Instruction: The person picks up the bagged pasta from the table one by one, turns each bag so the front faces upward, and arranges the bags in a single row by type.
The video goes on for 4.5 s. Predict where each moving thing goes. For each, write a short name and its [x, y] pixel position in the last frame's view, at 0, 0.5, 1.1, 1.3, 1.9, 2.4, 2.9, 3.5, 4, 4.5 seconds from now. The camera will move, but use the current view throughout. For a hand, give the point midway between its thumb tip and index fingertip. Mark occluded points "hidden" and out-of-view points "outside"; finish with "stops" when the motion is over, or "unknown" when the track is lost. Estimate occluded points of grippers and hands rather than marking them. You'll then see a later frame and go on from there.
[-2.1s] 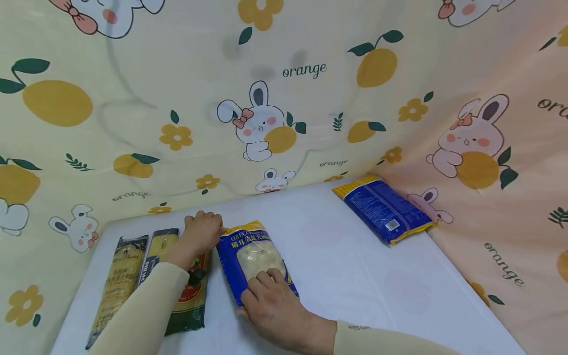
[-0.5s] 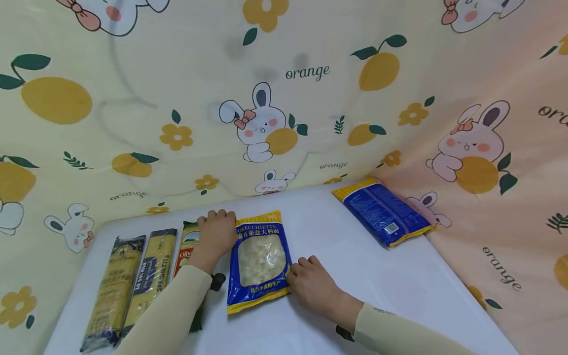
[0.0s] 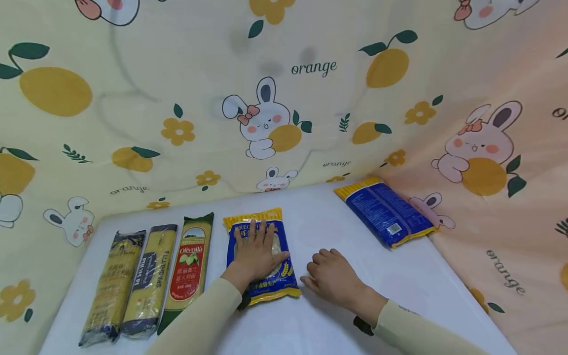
blue and yellow orecchiette bag: [260, 255] [246, 260] stops
blue and yellow orecchiette bag: [385, 210] [385, 210] [385, 210] [385, 210] [385, 209] [381, 211] [355, 224] [321, 257] stops
left hand: [285, 238] [270, 244] stops
right hand: [313, 278] [348, 238] [385, 215] [385, 215] [381, 213] [374, 216] [345, 234] [308, 270] stops

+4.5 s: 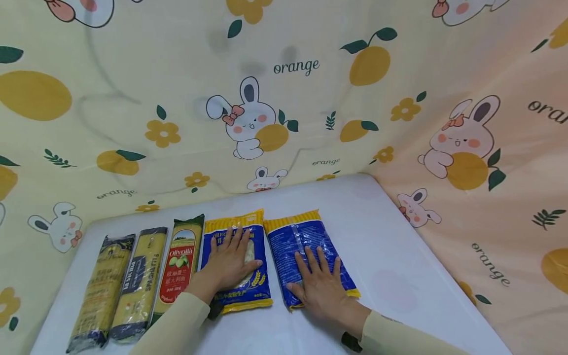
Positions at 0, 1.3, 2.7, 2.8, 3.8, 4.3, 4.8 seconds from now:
blue and yellow orecchiette bag: [307, 258] [307, 260] [315, 236] [314, 237] [294, 250] [286, 257] [288, 261]
left hand: [261, 245] [315, 218] [288, 198] [288, 198] [271, 205] [254, 217] [267, 224]
right hand: [297, 268] [351, 286] [353, 256] [351, 257] [304, 286] [298, 297] [328, 287]

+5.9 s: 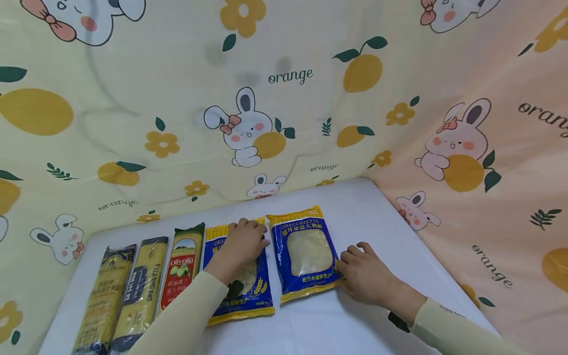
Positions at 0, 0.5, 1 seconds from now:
left hand: [273, 236] [255, 267] unknown
right hand: [344, 274] [307, 247] unknown

